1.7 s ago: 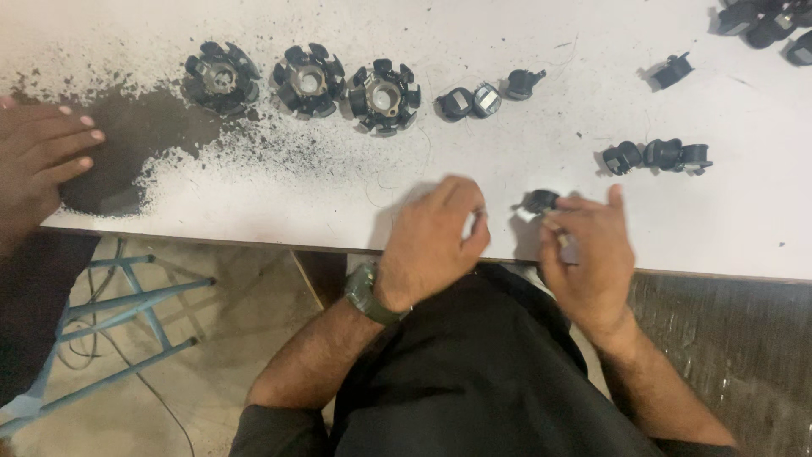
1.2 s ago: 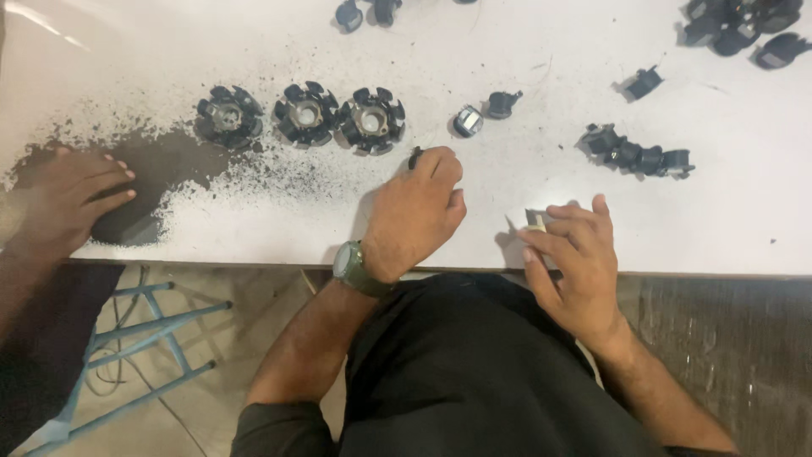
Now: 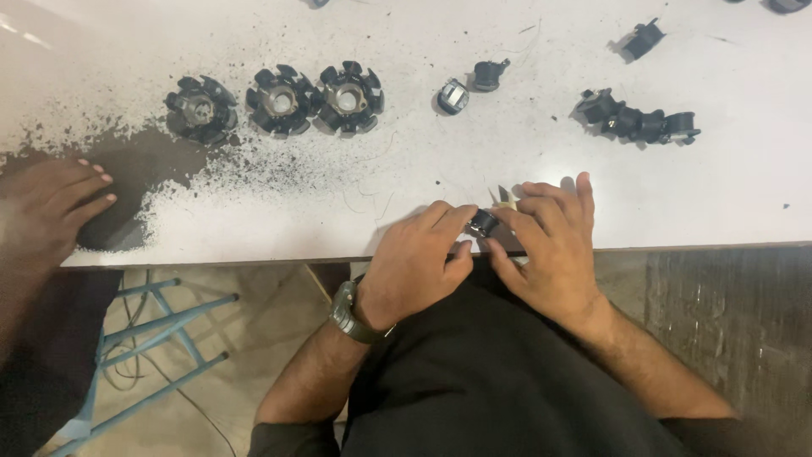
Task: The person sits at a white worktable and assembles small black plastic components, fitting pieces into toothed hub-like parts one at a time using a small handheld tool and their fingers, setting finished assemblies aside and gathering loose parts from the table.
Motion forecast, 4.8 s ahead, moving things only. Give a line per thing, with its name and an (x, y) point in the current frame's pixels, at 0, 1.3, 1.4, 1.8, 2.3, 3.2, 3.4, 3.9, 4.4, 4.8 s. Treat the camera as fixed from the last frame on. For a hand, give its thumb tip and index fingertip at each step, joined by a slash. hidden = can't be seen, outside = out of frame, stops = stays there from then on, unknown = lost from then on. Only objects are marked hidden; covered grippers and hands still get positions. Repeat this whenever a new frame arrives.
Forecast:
small blade tool with cream handle: (509, 201) (509, 260) (508, 258) (508, 261) (501, 257) (498, 197) (502, 198) (502, 201) (502, 203) (512, 209)
left hand: (472, 248)/(475, 209) (470, 242)/(470, 234) (470, 243)/(470, 237) (473, 239)/(470, 228) (468, 239)/(469, 227) (473, 218)/(463, 213) (460, 215)/(458, 208) (459, 232)/(457, 223) (465, 230)/(462, 220) (463, 233)/(457, 228)
right hand: (491, 245)/(495, 213) (498, 250)/(500, 242) (498, 249)/(500, 242) (496, 251)/(500, 243) (496, 251)/(498, 250) (483, 237)/(489, 207) (484, 240)/(492, 210) (484, 241)/(493, 216) (486, 245)/(492, 217) (496, 245)/(502, 226)

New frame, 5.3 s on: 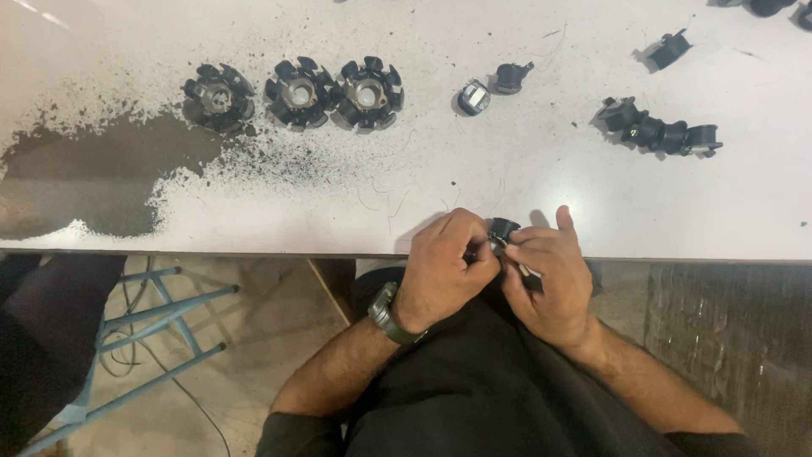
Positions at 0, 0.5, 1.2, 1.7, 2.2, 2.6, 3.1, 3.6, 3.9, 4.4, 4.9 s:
small blade tool with cream handle: (521, 267) (596, 202) (522, 202) (553, 196) (534, 200) (520, 202) (551, 192) (529, 262) stops
small black bobbin: (502, 231) (640, 68) stops
small black bobbin with metal face: (473, 96) (473, 98) (501, 228) stops
left hand: (484, 245)/(478, 237) (479, 122)/(467, 76) (504, 257)/(500, 198) (476, 237)/(479, 214) (506, 255)/(484, 227) (489, 248)/(483, 240) (493, 264)/(477, 232) (488, 247)/(489, 233) (487, 242)/(491, 236) stops
right hand: (510, 258)/(513, 253) (596, 218)/(606, 210) (506, 251)/(511, 211) (541, 231)/(536, 209) (507, 221)/(521, 216) (508, 222)/(525, 219) (537, 222)/(544, 207) (513, 252)/(521, 245) (513, 251)/(519, 245) stops

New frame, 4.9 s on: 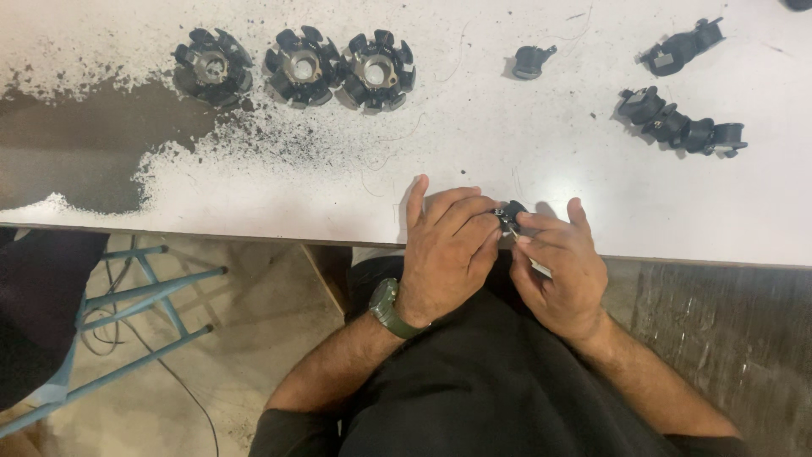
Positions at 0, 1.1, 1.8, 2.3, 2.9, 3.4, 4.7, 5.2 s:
small blade tool with cream handle: (533, 263) (532, 199) (531, 206) (539, 206) (538, 206) (538, 244) (577, 191) (549, 189)
small black bobbin with metal face: (511, 216) (513, 222) (513, 226) (515, 229) (517, 229) (523, 221) (640, 106) (640, 106)
small black bobbin: (530, 61) (530, 61) (530, 61) (530, 61) (530, 61) (530, 61) (523, 86) (531, 214)
left hand: (494, 232)/(496, 224) (491, 228)/(492, 218) (488, 235)/(497, 228) (486, 230)/(485, 224) (498, 231)/(496, 226) (502, 235)/(499, 227) (534, 100)/(532, 20) (533, 249)/(517, 160)
right hand: (517, 246)/(525, 245) (509, 243)/(522, 213) (505, 245)/(521, 219) (515, 247)/(525, 219) (517, 245)/(528, 221) (536, 252)/(548, 244) (574, 221)/(571, 204) (520, 236)/(541, 201)

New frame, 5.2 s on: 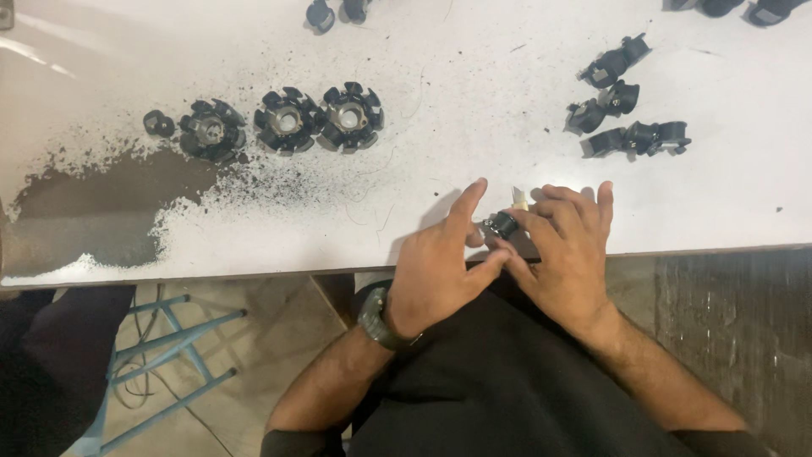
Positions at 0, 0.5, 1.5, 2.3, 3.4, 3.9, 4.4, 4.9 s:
small blade tool with cream handle: (520, 201) (531, 206) (526, 253) (532, 265) (542, 188) (523, 201) (517, 205) (518, 206)
left hand: (509, 257)/(480, 177) (487, 245)/(485, 232) (490, 240)/(486, 225) (493, 237)/(492, 229) (468, 231)/(483, 188) (480, 234)/(482, 221) (482, 225)/(477, 219) (481, 235)/(472, 229)
right hand: (501, 247)/(514, 211) (510, 246)/(525, 224) (515, 247)/(524, 239) (515, 247)/(521, 242) (523, 238)/(528, 209) (505, 243)/(515, 216) (505, 248)/(509, 219) (504, 252)/(512, 218)

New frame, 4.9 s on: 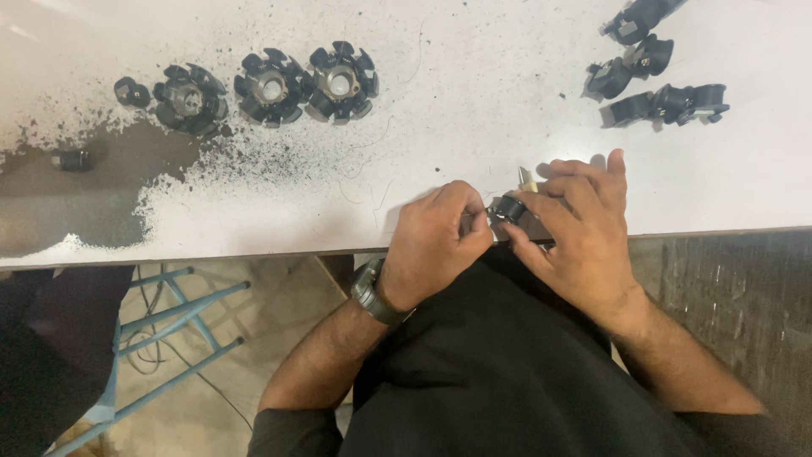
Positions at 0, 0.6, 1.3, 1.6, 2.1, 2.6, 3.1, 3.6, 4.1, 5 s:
small blade tool with cream handle: (527, 182) (533, 249) (595, 79) (548, 13) (489, 254) (573, 189) (529, 201) (519, 218) stops
small black bobbin: (629, 24) (629, 24) outside hidden hidden hidden hidden hidden hidden hidden
small black bobbin: (709, 102) (709, 102) (751, 55) hidden hidden hidden hidden hidden hidden hidden
small black bobbin: (662, 4) (662, 4) outside hidden hidden hidden hidden hidden hidden hidden
black toothed stator hub: (340, 83) (340, 83) (340, 83) (340, 83) (340, 83) (478, 207) (482, 193) (477, 205) (470, 208) (467, 205)
left hand: (485, 214)/(476, 208) (494, 230)/(485, 224) (386, 212)/(381, 205) (254, 220)/(204, 198) (408, 146)/(331, 22) (494, 243)/(483, 136) (487, 204)/(489, 178) (483, 211)/(477, 195) (477, 214)/(473, 202) (480, 208)/(472, 201)
right hand: (510, 231)/(521, 195) (520, 237)/(527, 233) (610, 81)/(620, 62) (548, 25)/outside (492, 261)/(494, 256) (581, 202)/(602, 188) (526, 209)/(543, 190) (512, 220)/(522, 208) (506, 221)/(512, 208) (508, 216)/(505, 206)

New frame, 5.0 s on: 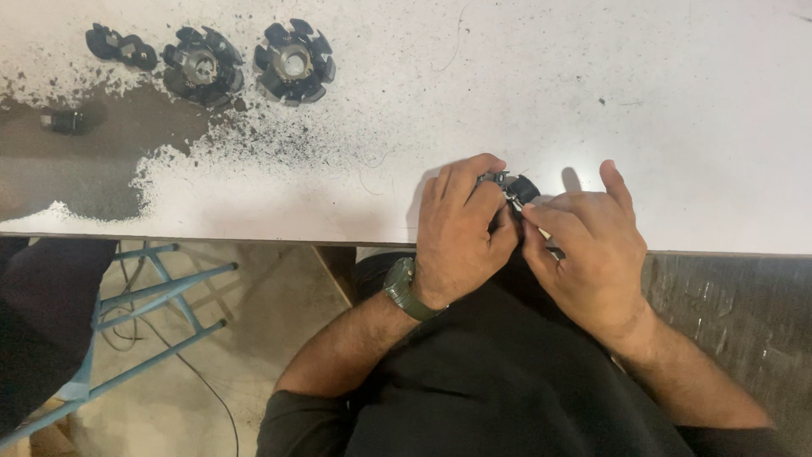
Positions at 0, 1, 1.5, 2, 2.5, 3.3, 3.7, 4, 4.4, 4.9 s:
small blade tool with cream handle: (539, 228) (545, 207) (535, 227) (519, 203) (654, 165) (576, 205) (536, 202) (534, 220) stops
black toothed stator hub: (501, 207) (519, 215) (516, 214) (506, 215) (776, 84) stops
black toothed stator hub: (294, 62) (294, 62) (294, 62) (294, 62) (294, 62) (498, 197) stops
left hand: (503, 210)/(496, 202) (499, 206)/(504, 185) (490, 204)/(490, 188) (487, 216)/(487, 199) (366, 100)/outside (502, 221)/(517, 174) (503, 215)/(497, 180) (494, 206)/(491, 190) (498, 207)/(494, 190) (503, 204)/(499, 194)
right hand: (531, 221)/(532, 211) (530, 208)/(541, 195) (519, 222)/(529, 212) (523, 216)/(524, 214) (655, 179)/(667, 174) (571, 212)/(587, 199) (527, 206)/(535, 191) (522, 218)/(532, 205) (523, 216)/(534, 203) (522, 214)/(530, 198)

